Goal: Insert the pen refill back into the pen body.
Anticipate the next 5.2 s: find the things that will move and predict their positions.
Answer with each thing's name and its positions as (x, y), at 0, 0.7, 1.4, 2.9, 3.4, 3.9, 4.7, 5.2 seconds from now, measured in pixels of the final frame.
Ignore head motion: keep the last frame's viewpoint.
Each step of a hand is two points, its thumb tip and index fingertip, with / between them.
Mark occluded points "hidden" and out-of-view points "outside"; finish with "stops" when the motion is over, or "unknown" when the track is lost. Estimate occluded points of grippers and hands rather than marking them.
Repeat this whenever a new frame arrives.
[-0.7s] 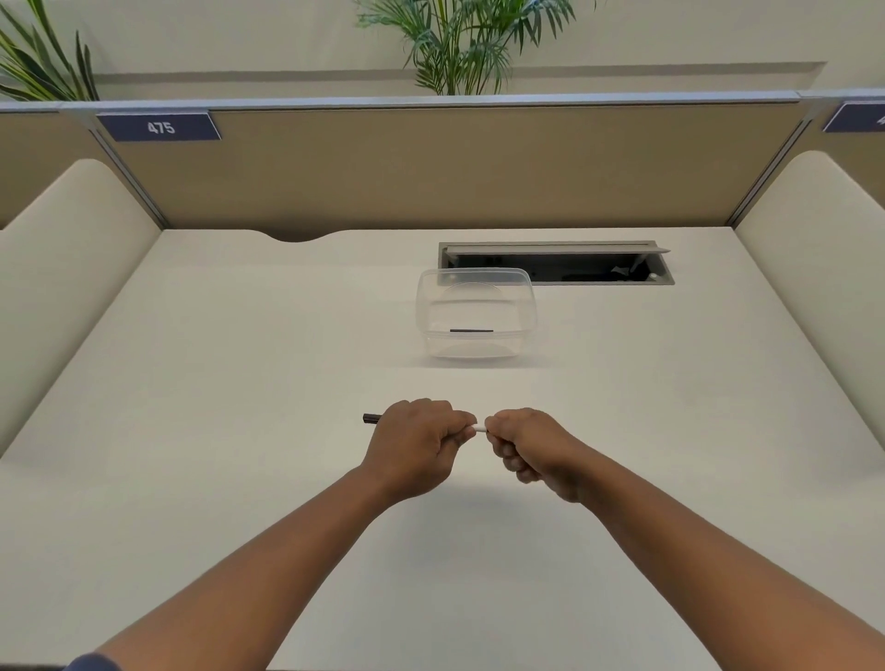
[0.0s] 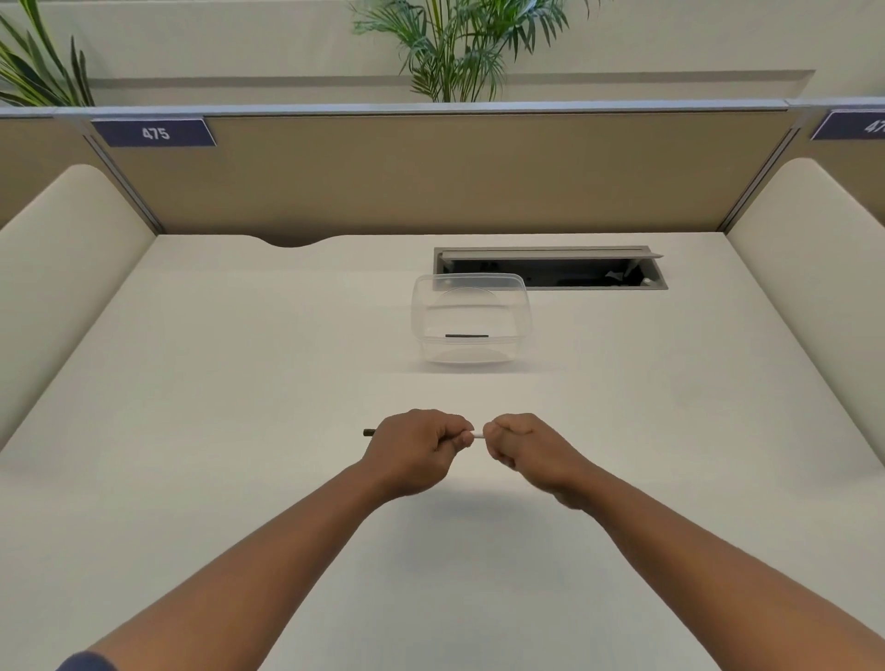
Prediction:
white pen with black end: (440, 434) (448, 445) (451, 434) (445, 443) (449, 443) (445, 437) (473, 423) (474, 433)
left hand: (466, 429)/(459, 445) (465, 441)/(465, 466) (471, 429)/(468, 457) (475, 440)/(464, 459) (472, 439)/(466, 469) (475, 437)/(450, 450) (434, 420)/(438, 429) (425, 435)/(436, 434)
right hand: (487, 429)/(502, 456) (488, 442)/(497, 458) (494, 435)/(500, 441) (495, 445)/(497, 467) (490, 443)/(495, 448) (498, 446)/(500, 461) (526, 419)/(522, 433) (525, 434)/(516, 433)

